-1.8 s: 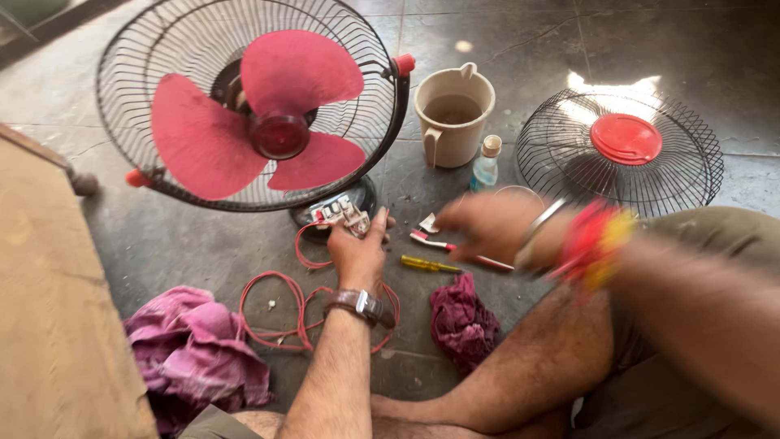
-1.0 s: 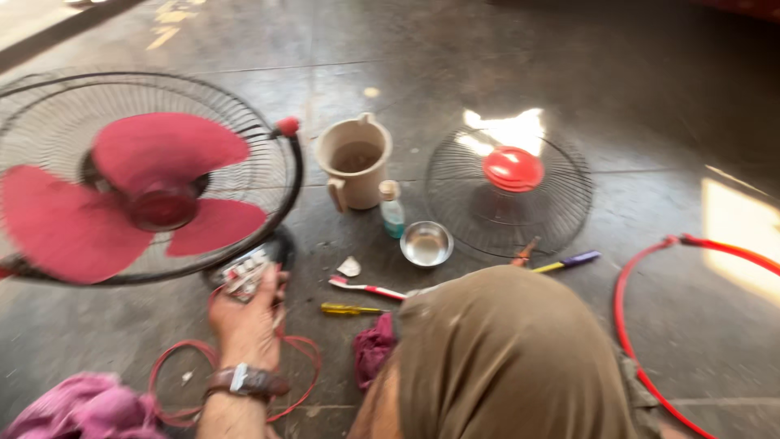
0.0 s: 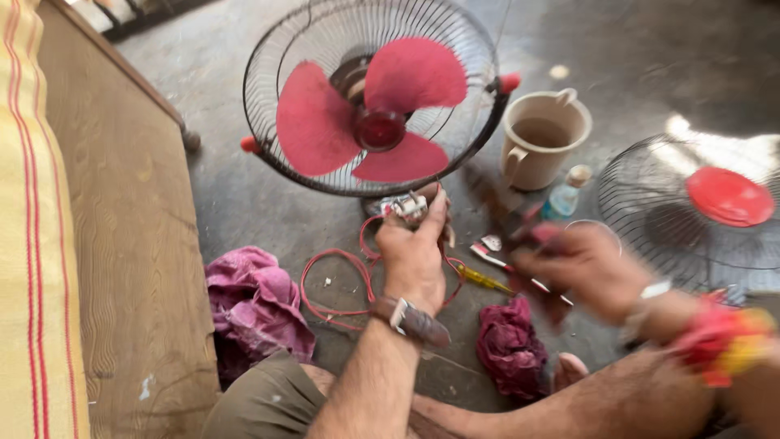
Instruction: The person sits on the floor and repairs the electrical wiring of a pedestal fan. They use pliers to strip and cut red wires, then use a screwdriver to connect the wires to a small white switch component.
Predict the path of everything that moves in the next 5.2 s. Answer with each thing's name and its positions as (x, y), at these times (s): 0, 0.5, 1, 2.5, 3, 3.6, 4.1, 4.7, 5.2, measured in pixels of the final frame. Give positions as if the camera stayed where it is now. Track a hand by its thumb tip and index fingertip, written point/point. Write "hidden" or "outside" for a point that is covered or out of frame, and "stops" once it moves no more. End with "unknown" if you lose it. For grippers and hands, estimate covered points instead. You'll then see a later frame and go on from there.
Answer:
red and black handled pliers: (514, 234) (473, 255) (479, 257) (472, 244) (472, 251) (474, 252) (473, 250) (469, 244) (475, 246)
thin red wire cord: (357, 280) (342, 238) (340, 230) (345, 241) (343, 242) (342, 243) (342, 245) (345, 247) (348, 251)
left hand: (440, 202)/(438, 194) (424, 205)/(427, 200) (427, 204)/(427, 195) (419, 195)/(423, 211) (414, 197)/(422, 205) (415, 199)/(421, 210) (414, 199)/(421, 209) (418, 199)/(428, 209) (423, 199)/(423, 213)
right hand: (526, 261)/(526, 265) (486, 286)/(479, 256) (488, 284)/(486, 254) (488, 278)/(482, 236) (489, 288)/(487, 247) (490, 290)/(488, 250) (492, 286)/(489, 248) (463, 273)/(479, 257) (466, 272)/(483, 261)

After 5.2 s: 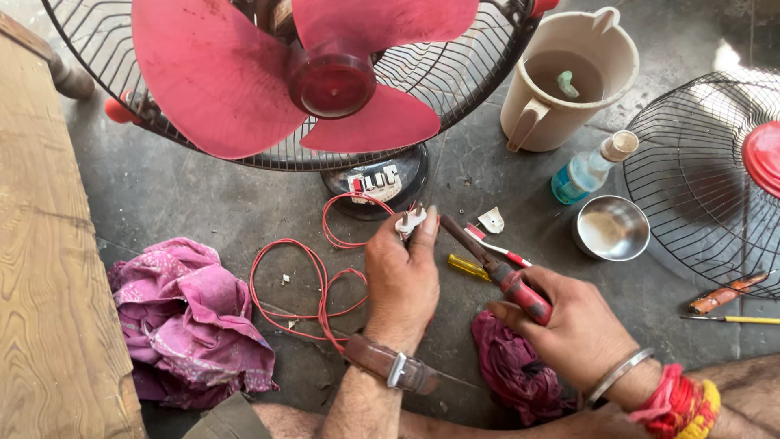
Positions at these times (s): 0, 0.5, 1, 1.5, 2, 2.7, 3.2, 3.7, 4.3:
red and black handled pliers: (500, 273) (486, 294) (526, 260) (550, 179) (571, 185) (541, 215) (475, 287) (467, 283) (471, 279)
white two-pin plug: (411, 222) (405, 229) (422, 223) (449, 230) (432, 229) (427, 229) (404, 230) stops
left hand: (432, 211)/(429, 226) (429, 206)/(430, 227) (453, 217)/(458, 241) (469, 226)/(485, 254) (455, 226)/(452, 204) (463, 212)/(463, 216) (433, 205)/(440, 206) stops
right hand: (488, 312)/(509, 292) (479, 337)/(493, 328) (501, 303)/(507, 302) (497, 232)/(504, 211) (511, 231)/(526, 206) (500, 252)/(505, 236) (481, 326)/(473, 311) (473, 325)/(462, 301) (462, 315)/(467, 300)

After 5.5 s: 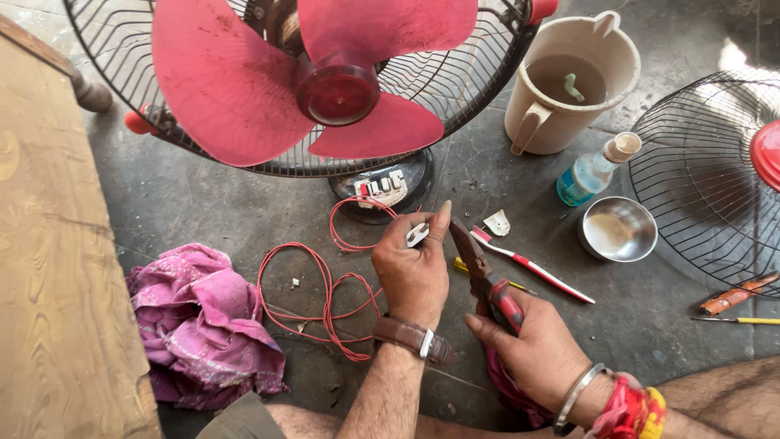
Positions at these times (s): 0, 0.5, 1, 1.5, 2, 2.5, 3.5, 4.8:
red and black handled pliers: (485, 285) (519, 293) (531, 212) (535, 219) (570, 226) (571, 224) (503, 263) (491, 264)
white two-pin plug: (417, 233) (404, 229) (449, 245) (450, 242) (439, 234) (480, 238) (437, 146) (418, 168)
thin red wire cord: (329, 288) (320, 291) (320, 295) (316, 296) (320, 292) (322, 292) (315, 273) (309, 273)
left hand: (446, 212)/(437, 223) (431, 211)/(426, 224) (483, 252)/(476, 257) (480, 248)/(472, 259) (485, 229)/(475, 226) (470, 226)/(425, 234) (444, 190)/(446, 192) (439, 209)/(430, 215)
right hand: (464, 322)/(477, 311) (497, 326)/(507, 328) (497, 253)/(499, 237) (497, 256)/(500, 237) (524, 246)/(536, 229) (523, 245)/(534, 228) (500, 298)/(508, 296) (499, 299)/(527, 298)

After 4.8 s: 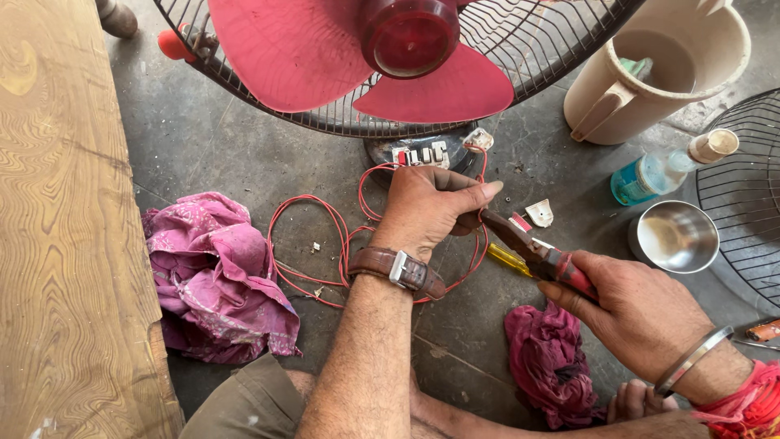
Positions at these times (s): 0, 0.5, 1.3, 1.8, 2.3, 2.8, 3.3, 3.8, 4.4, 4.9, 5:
red and black handled pliers: (541, 256) (537, 254) (539, 260) (535, 268) (512, 276) (527, 273) (512, 301) (534, 304) (520, 259) (524, 275) (524, 275)
white two-pin plug: (479, 140) (470, 139) (475, 139) (485, 149) (464, 131) (483, 133) (481, 131) (474, 127) (488, 131) (462, 133) (454, 137)
left hand: (497, 189)/(484, 195) (495, 184)/(482, 192) (497, 191)/(482, 195) (496, 207)/(476, 205) (494, 180)/(482, 189) (498, 198)/(481, 200) (501, 183)/(494, 199) (486, 170)/(486, 179) (510, 182)/(506, 185) (499, 176)/(491, 182) (494, 173)/(488, 180)
right hand: (547, 295)/(577, 298) (543, 295)/(571, 294) (536, 297)/(557, 290) (532, 307)/(552, 300) (500, 314)/(510, 325) (516, 312)/(546, 295) (486, 314)/(491, 336) (511, 345)/(525, 346) (524, 302)/(549, 271) (512, 187)/(504, 203) (507, 191)/(500, 204)

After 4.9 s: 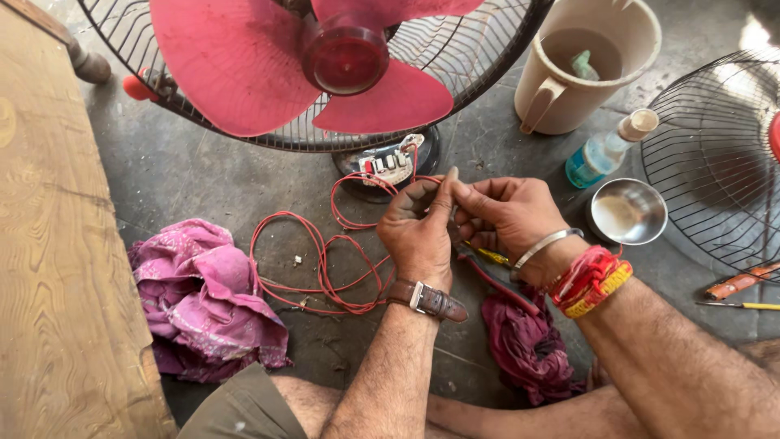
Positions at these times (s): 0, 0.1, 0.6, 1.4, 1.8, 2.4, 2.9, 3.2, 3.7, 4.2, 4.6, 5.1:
white two-pin plug: (412, 143) (404, 147) (404, 148) (408, 149) (410, 149) (405, 149) (429, 149) (419, 151) (405, 155) (440, 151) (415, 149) (480, 161)
left hand: (449, 179)/(444, 185) (444, 177)/(440, 183) (441, 178)/(436, 190) (450, 180)/(446, 186) (452, 180)/(444, 187) (433, 179)/(434, 187) (464, 184)/(459, 186) (465, 186)/(461, 193) (455, 184)/(453, 187) (469, 185)/(465, 190) (469, 176)/(468, 177) (504, 207)/(498, 201)
right hand: (463, 187)/(460, 203) (458, 192)/(455, 204) (461, 202)/(457, 212) (467, 212)/(466, 202) (458, 204)/(464, 206) (453, 250)/(462, 251) (499, 193)/(475, 206) (483, 211)/(476, 218) (501, 211)/(483, 217) (497, 216)/(480, 221) (501, 209)/(490, 206) (478, 199)/(465, 175)

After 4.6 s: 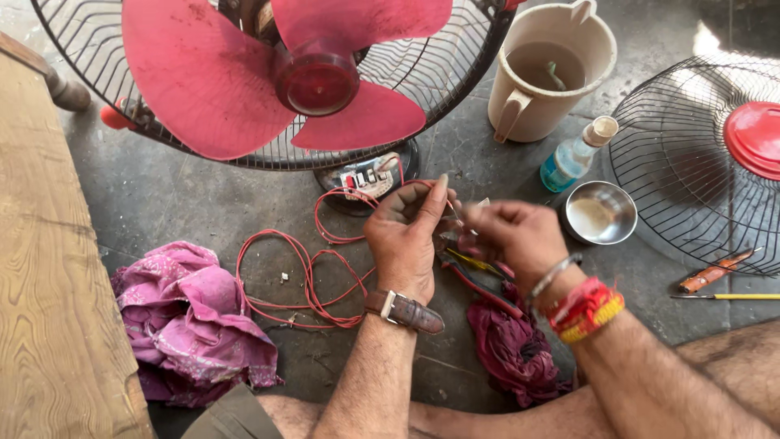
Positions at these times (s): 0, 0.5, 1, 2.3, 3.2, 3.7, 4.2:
red and black handled pliers: (469, 271) (469, 271) (469, 271) (469, 271) (469, 271) (454, 260) (455, 257)
white two-pin plug: (388, 163) (451, 171) (417, 163) (409, 153) (421, 156) (419, 165) (413, 165)
left hand: (441, 187)/(440, 187) (477, 215)/(472, 209) (442, 182)/(442, 185) (449, 183)/(443, 188) (446, 183)/(431, 174) (430, 181)/(417, 180) (422, 178)/(410, 178)
right hand: (477, 216)/(467, 213) (453, 207)/(438, 185) (466, 228)/(459, 217) (459, 203)/(468, 184) (447, 202)/(469, 166) (470, 306)/(482, 249) (480, 293)/(489, 253)

